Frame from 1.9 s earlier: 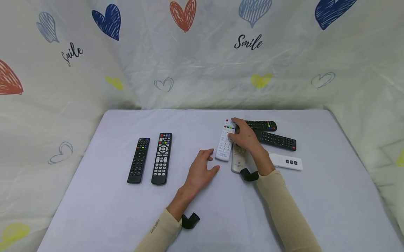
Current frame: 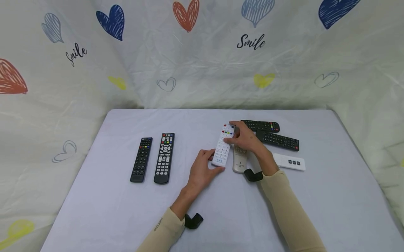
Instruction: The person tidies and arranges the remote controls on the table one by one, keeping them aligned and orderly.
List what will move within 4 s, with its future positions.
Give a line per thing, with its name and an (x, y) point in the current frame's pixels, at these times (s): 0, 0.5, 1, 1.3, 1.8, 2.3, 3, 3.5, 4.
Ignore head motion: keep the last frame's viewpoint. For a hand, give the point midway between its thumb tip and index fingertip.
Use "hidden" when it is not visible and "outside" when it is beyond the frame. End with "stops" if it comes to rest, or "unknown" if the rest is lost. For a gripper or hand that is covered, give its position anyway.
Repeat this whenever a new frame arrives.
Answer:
white remote with colored buttons: (223, 146) (222, 144) (222, 144) (221, 144) (219, 145) (217, 145) (213, 147) (211, 148) (207, 149)
left hand: (225, 159) (223, 160) (222, 160) (222, 160) (220, 161) (219, 161) (216, 163) (213, 164) (210, 165)
right hand: (233, 131) (233, 128) (235, 126) (233, 126) (231, 127) (229, 127) (225, 129) (223, 130) (220, 131)

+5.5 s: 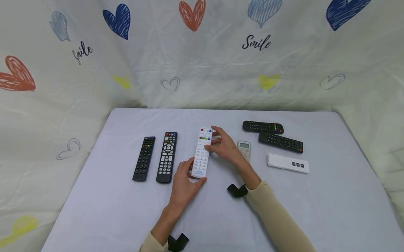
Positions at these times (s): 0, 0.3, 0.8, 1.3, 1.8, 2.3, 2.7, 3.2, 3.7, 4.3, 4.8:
white remote with colored buttons: (202, 153) (201, 153) (199, 155) (196, 156) (195, 156) (193, 156) (191, 157) stops
left hand: (206, 169) (205, 170) (203, 171) (200, 173) (199, 173) (197, 173) (196, 174) (195, 174) (195, 175) (197, 173) (209, 176)
right hand: (214, 136) (212, 138) (209, 139) (206, 141) (204, 141) (202, 141) (200, 141) (199, 142) (200, 143) (205, 141) (215, 139)

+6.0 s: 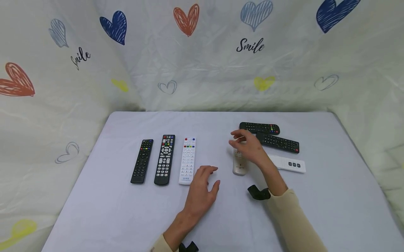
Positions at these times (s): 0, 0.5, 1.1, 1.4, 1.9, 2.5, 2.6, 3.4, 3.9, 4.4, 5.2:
small beige remote with display: (240, 158) (240, 158) (240, 158) (238, 158) (236, 160) (232, 161) (232, 161) (231, 164) (231, 162) (229, 160) (225, 159)
left hand: (224, 176) (229, 176) (230, 176) (231, 175) (233, 173) (234, 173) (233, 172) (233, 172) (233, 171) (233, 170) (229, 168)
right hand: (236, 138) (244, 141) (250, 145) (249, 146) (245, 148) (243, 151) (243, 151) (242, 152) (241, 150) (240, 148) (234, 147)

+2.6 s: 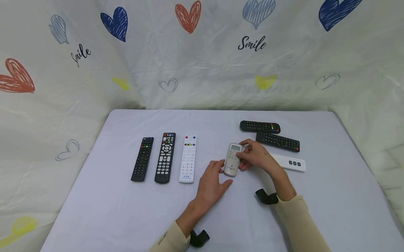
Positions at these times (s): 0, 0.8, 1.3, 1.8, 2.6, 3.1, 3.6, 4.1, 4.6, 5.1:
small beige remote with display: (233, 160) (232, 162) (232, 161) (230, 159) (226, 158) (223, 157) (221, 157) (219, 158) (216, 158) (214, 158)
left hand: (234, 171) (234, 171) (234, 170) (234, 169) (230, 167) (226, 167) (226, 167) (224, 167) (221, 167) (219, 167)
right hand: (243, 150) (243, 150) (242, 148) (241, 146) (235, 145) (232, 146) (230, 147) (228, 146) (225, 147) (223, 148)

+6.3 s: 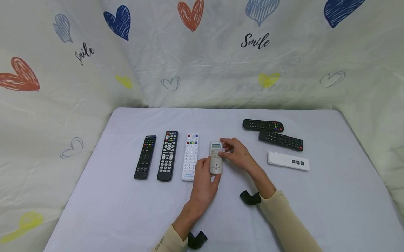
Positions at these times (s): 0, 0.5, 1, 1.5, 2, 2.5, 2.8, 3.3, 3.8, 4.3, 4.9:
left hand: (221, 166) (222, 165) (230, 164) (238, 165) (245, 166) (248, 166) (250, 166) (253, 166) (255, 166) (258, 164) (263, 163)
right hand: (225, 147) (229, 146) (239, 143) (249, 141) (259, 142) (269, 143) (275, 143) (283, 145) (291, 148) (299, 151) (311, 157)

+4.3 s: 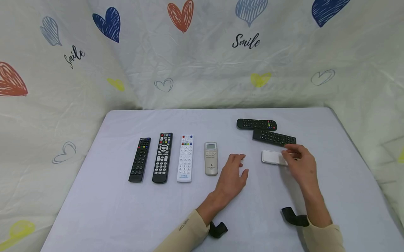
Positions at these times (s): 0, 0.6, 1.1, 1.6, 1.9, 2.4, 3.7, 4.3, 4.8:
slim white remote with three dark buttons: (282, 159) (282, 159) (282, 159) (279, 160) (277, 160) (276, 161) (273, 161) (270, 160) (269, 161)
left hand: (252, 163) (257, 162) (260, 160) (263, 160) (264, 163) (265, 165) (267, 169) stops
right hand: (292, 149) (304, 155) (309, 162) (304, 161) (302, 161) (300, 161) (294, 156) (290, 153) (288, 152)

